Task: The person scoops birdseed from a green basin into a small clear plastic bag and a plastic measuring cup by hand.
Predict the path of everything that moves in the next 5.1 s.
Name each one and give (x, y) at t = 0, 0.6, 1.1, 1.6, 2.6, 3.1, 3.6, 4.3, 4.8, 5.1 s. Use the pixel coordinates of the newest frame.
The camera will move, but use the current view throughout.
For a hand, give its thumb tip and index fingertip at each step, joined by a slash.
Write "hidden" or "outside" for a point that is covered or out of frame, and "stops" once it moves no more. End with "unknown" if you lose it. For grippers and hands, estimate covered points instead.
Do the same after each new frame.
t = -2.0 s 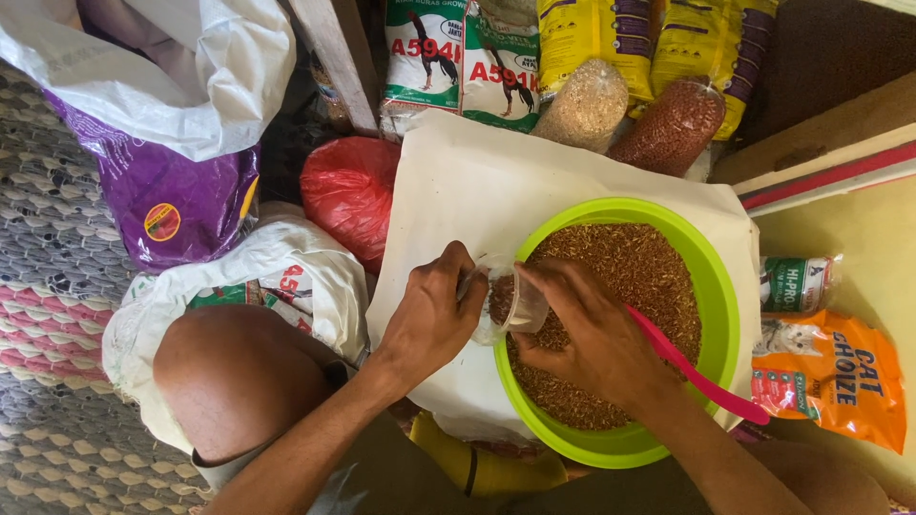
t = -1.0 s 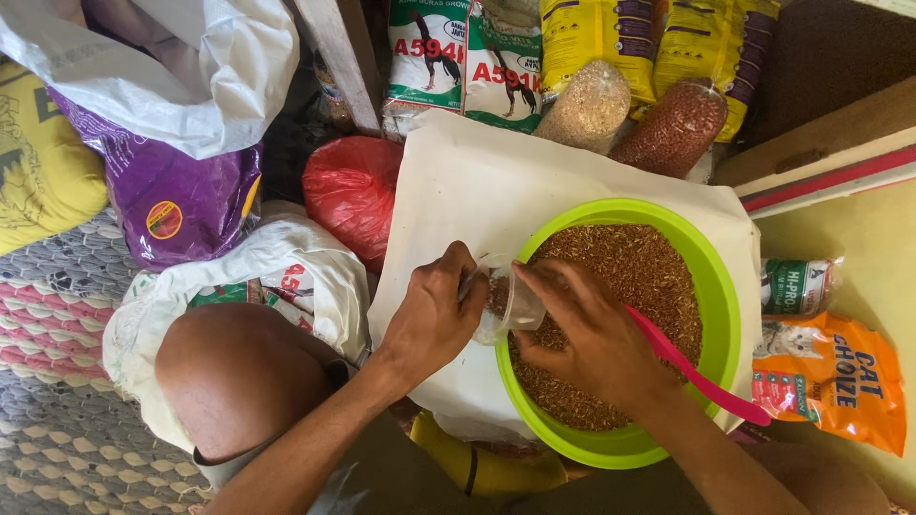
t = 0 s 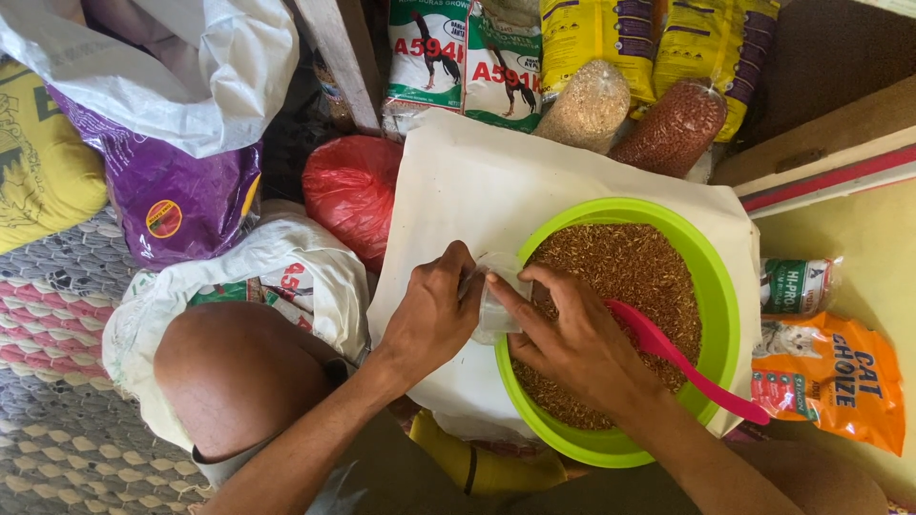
clear plastic measuring cup: (505, 303) (541, 292) (581, 316) (590, 309) (598, 328) stops
pink plastic scoop: (668, 353) (668, 353) (668, 353) (650, 330) (684, 337) (691, 312) (680, 305) (686, 335) (674, 307) (652, 314)
left hand: (473, 274)/(473, 286) (489, 274)/(468, 284) (609, 373)/(590, 269) (604, 352)/(590, 268) (606, 364)/(602, 290) (600, 366)/(602, 293) (607, 368)/(602, 297) stops
right hand: (523, 335)/(491, 289) (543, 337)/(548, 258) (586, 365)/(617, 285) (659, 358)/(674, 362) (700, 375)/(706, 371) (709, 348)/(727, 344) (696, 335)/(691, 350) (711, 378)/(720, 370) (684, 336)/(691, 339) (667, 341)/(665, 346)

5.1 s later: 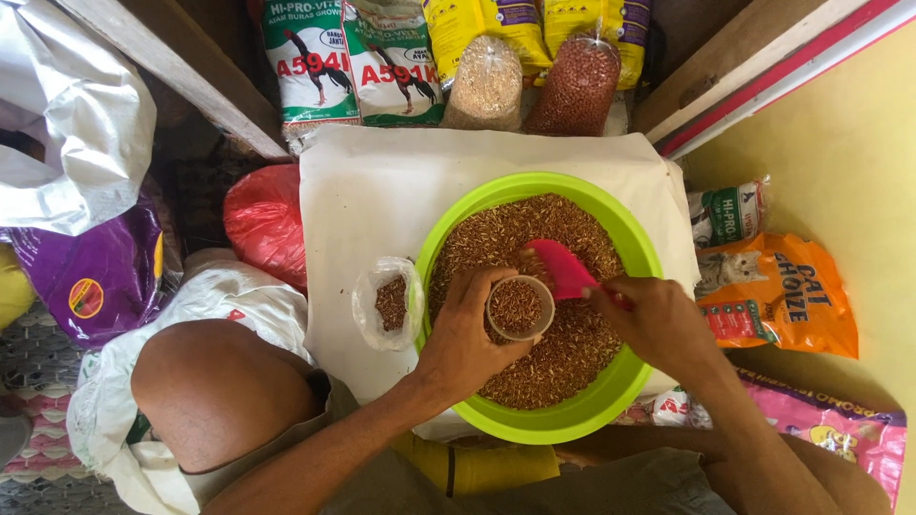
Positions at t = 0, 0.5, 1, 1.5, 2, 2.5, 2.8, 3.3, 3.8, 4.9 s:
pink plastic scoop: (577, 278) (603, 275) (595, 288) (581, 304) (611, 272) (592, 294) (590, 282) (577, 283) (595, 281) (583, 300)
right hand: (594, 301)/(598, 306) (625, 303)/(635, 322) (622, 324)/(636, 313) (606, 321)/(615, 328) (633, 301)/(658, 329) (619, 332)/(628, 319) (616, 315)/(632, 301) (599, 308)/(602, 314) (620, 314)/(637, 334) (600, 319)/(606, 325)

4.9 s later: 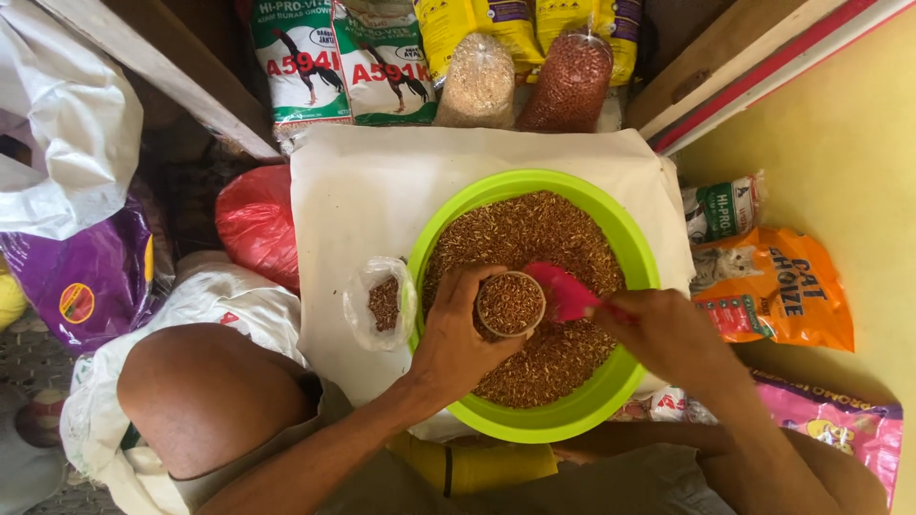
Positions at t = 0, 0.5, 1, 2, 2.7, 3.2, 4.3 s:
pink plastic scoop: (575, 298) (593, 281) (586, 295) (576, 292) (551, 310) (553, 310) (594, 271)
left hand: (526, 338)/(500, 270) (523, 335)/(501, 269) (521, 338)/(501, 270) (520, 335)/(500, 268) (522, 339)/(486, 247) (522, 337)/(475, 238) (520, 334)/(502, 267)
right hand: (593, 316)/(599, 322) (614, 312)/(636, 330) (613, 333)/(623, 320) (601, 324)/(615, 305) (581, 341)/(590, 320) (587, 338)/(598, 323) (613, 313)/(632, 305)

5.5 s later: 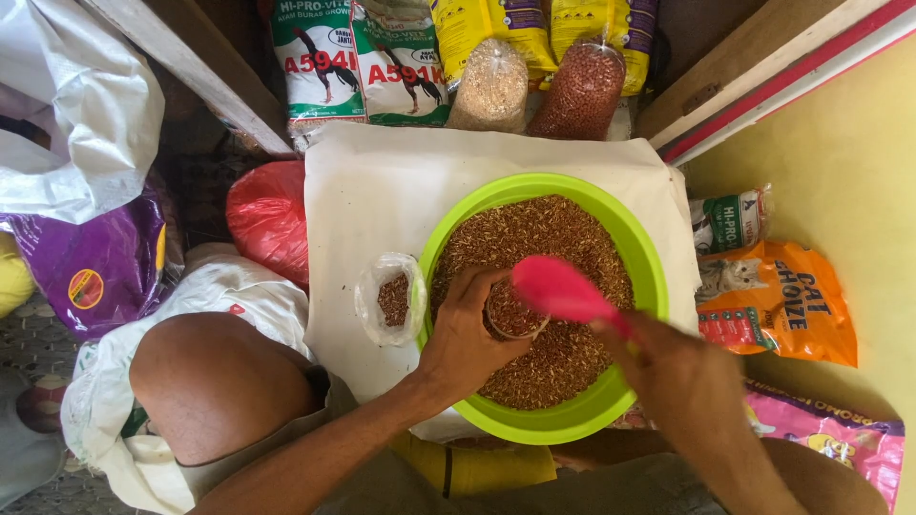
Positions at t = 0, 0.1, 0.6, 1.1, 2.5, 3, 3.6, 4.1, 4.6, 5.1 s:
clear plastic measuring cup: (515, 309) (517, 307) (522, 313) (509, 312) (431, 318) stops
pink plastic scoop: (578, 298) (613, 274) (574, 297) (558, 302) stops
small clear plastic bag: (391, 299) (391, 299) (391, 299) (391, 299) (390, 322) stops
left hand: (529, 339)/(509, 272) (527, 340)/(512, 273) (552, 352)/(514, 278) (516, 338)/(479, 261) (378, 300)/(373, 312) (378, 298)/(373, 311) (377, 300)/(372, 311) (378, 301)/(373, 313) (377, 301)/(382, 298) (378, 303)/(374, 310)
right hand: (601, 332)/(615, 330) (631, 312)/(647, 314) (575, 333)/(580, 284) (516, 354)/(519, 271) (445, 361)/(421, 283) (444, 359)/(419, 281) (445, 357)/(420, 279) (444, 356)/(416, 278) (438, 357)/(404, 274) (446, 357)/(416, 279)

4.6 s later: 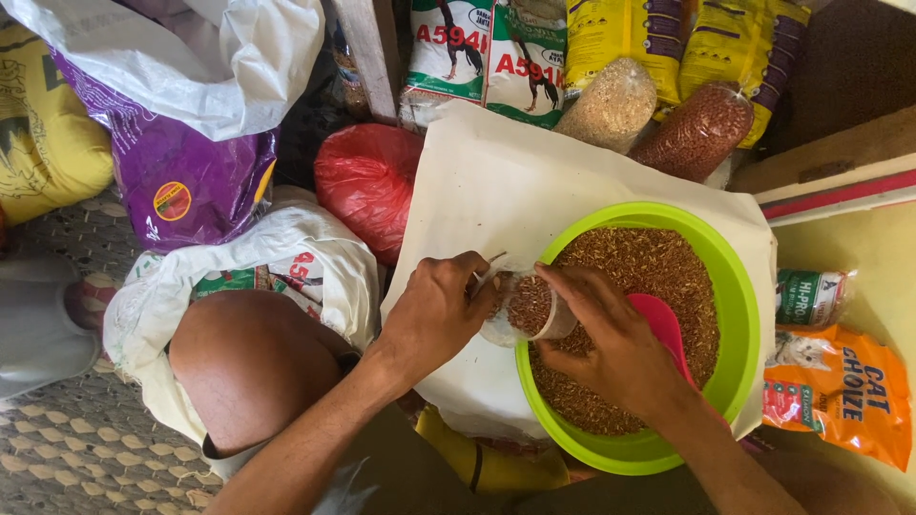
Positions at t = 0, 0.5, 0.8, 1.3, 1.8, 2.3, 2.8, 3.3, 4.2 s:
clear plastic measuring cup: (538, 306) (537, 305) (537, 306) (532, 303) (536, 302) (532, 300) (532, 298) (520, 302) (609, 294)
left hand: (490, 281)/(489, 279) (491, 284)/(483, 289) (484, 284)/(482, 286) (486, 284)/(484, 285) (486, 281)/(484, 280) (483, 282)/(484, 279) (485, 282)/(485, 279) (484, 283)/(486, 276) (633, 335)/(611, 240)
right hand: (538, 351)/(536, 262) (538, 353)/(538, 270) (539, 346)/(538, 271) (544, 335)/(535, 274) (537, 341)/(539, 266) (541, 337)/(535, 278) (536, 331)/(521, 276) (544, 331)/(509, 291) (662, 372)/(693, 366)

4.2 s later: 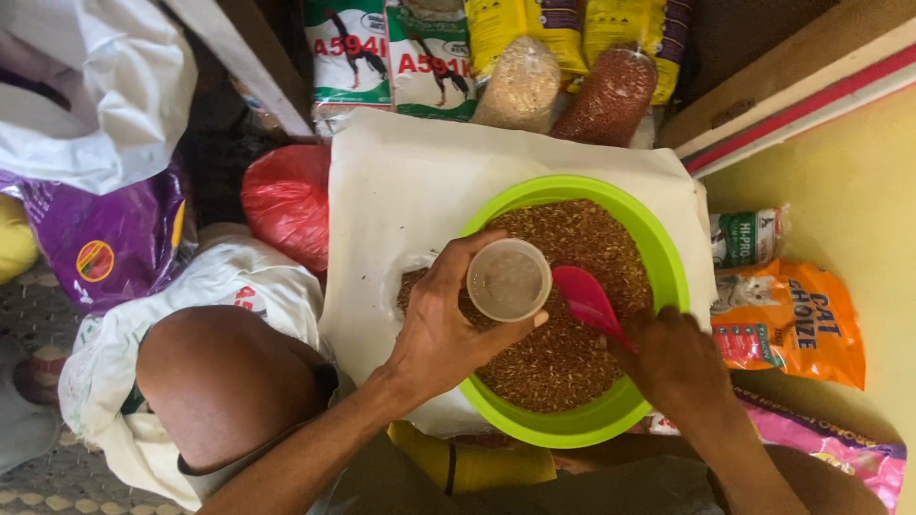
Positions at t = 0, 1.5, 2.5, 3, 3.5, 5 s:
clear plastic measuring cup: (508, 280) (545, 304) stops
pink plastic scoop: (591, 305) (629, 300) (638, 285) (631, 300) (623, 270) (628, 291)
left hand: (537, 316)/(501, 228) (565, 343)/(541, 269) (565, 344)/(543, 276) (562, 340)/(546, 276) (566, 345)/(546, 277) (563, 342)/(540, 272)
right hand: (606, 342)/(636, 330) (659, 346)/(670, 338) (669, 323)/(673, 327) (664, 346)/(672, 335) (644, 310)/(658, 304) (656, 331)/(674, 318)

